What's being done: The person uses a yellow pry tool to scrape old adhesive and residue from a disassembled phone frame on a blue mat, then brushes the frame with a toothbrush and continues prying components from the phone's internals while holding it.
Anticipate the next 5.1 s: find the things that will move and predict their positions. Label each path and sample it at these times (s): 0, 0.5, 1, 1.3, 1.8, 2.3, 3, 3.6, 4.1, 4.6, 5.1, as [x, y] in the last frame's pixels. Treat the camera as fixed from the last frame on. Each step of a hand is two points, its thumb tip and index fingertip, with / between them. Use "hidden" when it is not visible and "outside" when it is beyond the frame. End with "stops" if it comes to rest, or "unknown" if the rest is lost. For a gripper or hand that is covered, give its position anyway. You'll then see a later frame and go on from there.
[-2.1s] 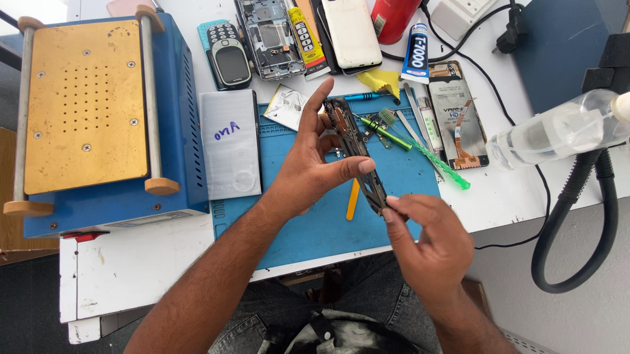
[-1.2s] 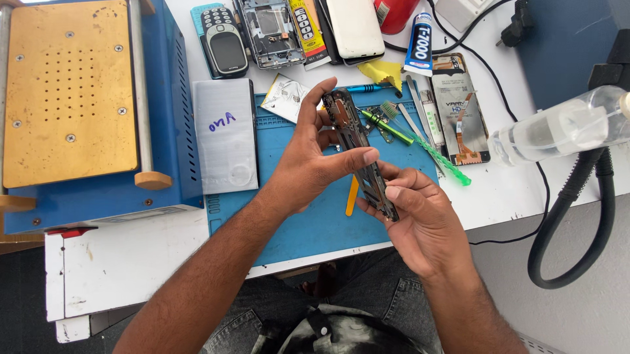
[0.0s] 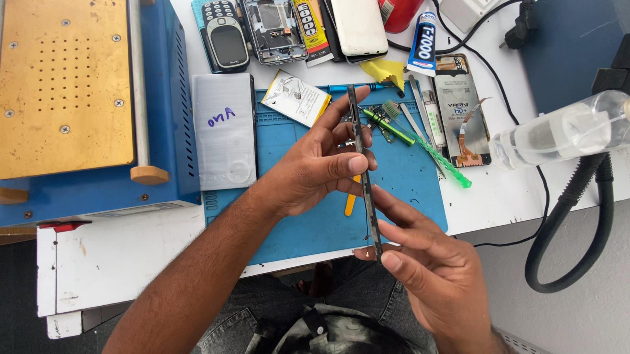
disassembled phone frame with orange flex cable: [364, 173] [364, 173] [367, 168] [363, 152] [368, 141] [364, 138] [363, 139] [339, 138] [341, 142] [345, 147] [347, 153]
left hand: [363, 162]/[361, 89] [364, 170]/[361, 83] [365, 163]/[352, 83] [368, 147]/[334, 83] [353, 135]/[340, 72] [372, 172]/[332, 86] [369, 171]/[326, 83] [329, 114]/[369, 120] [320, 110]/[365, 130] [332, 111]/[367, 142] [331, 111]/[370, 138]
right hand: [393, 254]/[381, 226] [388, 260]/[379, 233] [398, 241]/[389, 218] [400, 212]/[389, 190] [397, 184]/[393, 163] [373, 188]/[378, 162] [369, 194]/[380, 164] [374, 183]/[383, 149] [359, 174]/[356, 164] [359, 180]/[364, 173] [377, 188]/[382, 181]

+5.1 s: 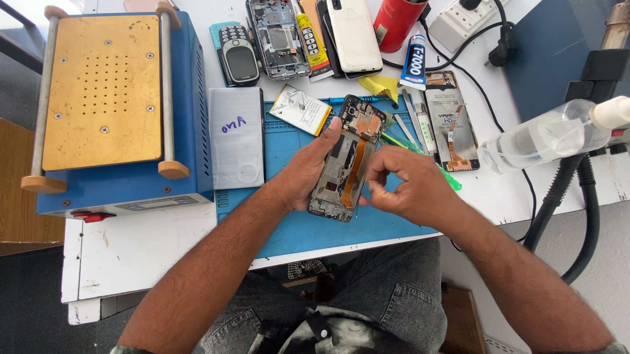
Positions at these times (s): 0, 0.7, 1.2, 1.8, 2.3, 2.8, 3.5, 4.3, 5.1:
disassembled phone frame with orange flex cable: [346, 158] [342, 153] [348, 155] [350, 160] [351, 159] [348, 149] [343, 144] [345, 141] [343, 138]
left hand: [331, 119]/[368, 145] [327, 118]/[365, 150] [331, 119]/[366, 144] [331, 117]/[376, 143] [332, 119]/[380, 131] [325, 112]/[376, 120] [313, 108]/[367, 112] [320, 111]/[367, 111] [331, 114]/[353, 103]
right hand: [374, 191]/[378, 183] [355, 189]/[356, 178] [363, 183]/[368, 176] [387, 188]/[387, 181] [432, 166]/[428, 160] [465, 153]/[462, 152] [431, 177]/[421, 176] [383, 191]/[379, 212] [341, 187]/[341, 175]

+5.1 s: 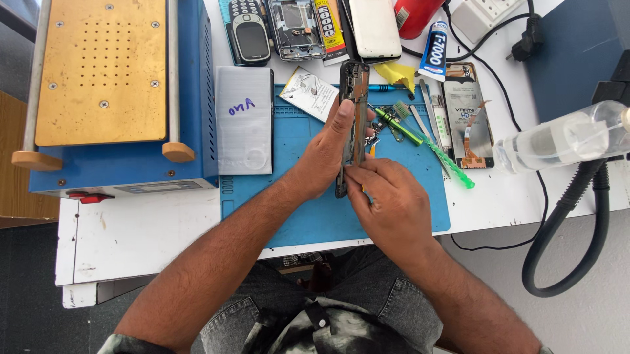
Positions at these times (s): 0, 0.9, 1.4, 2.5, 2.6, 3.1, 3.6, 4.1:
disassembled phone frame with orange flex cable: [353, 129] [358, 132] [352, 131] [331, 108] [327, 105] [336, 101] [345, 107] [334, 106]
yellow curved tweezers (pry tool): [372, 152] [372, 152] [372, 152] [372, 152] [372, 152] [385, 166] [344, 168] [335, 165]
left hand: [343, 103]/[365, 93] [329, 102]/[382, 125] [337, 105]/[370, 125] [291, 76]/[353, 75] [290, 73]/[352, 71] [294, 77]/[357, 69] [300, 81]/[364, 76] [290, 84]/[353, 76]
right hand: [349, 179]/[350, 168] [348, 188]/[348, 178] [340, 186]/[348, 183] [410, 178]/[408, 162] [384, 173]/[392, 162] [386, 170]/[387, 161] [347, 178]/[353, 160] [338, 174]/[344, 164]

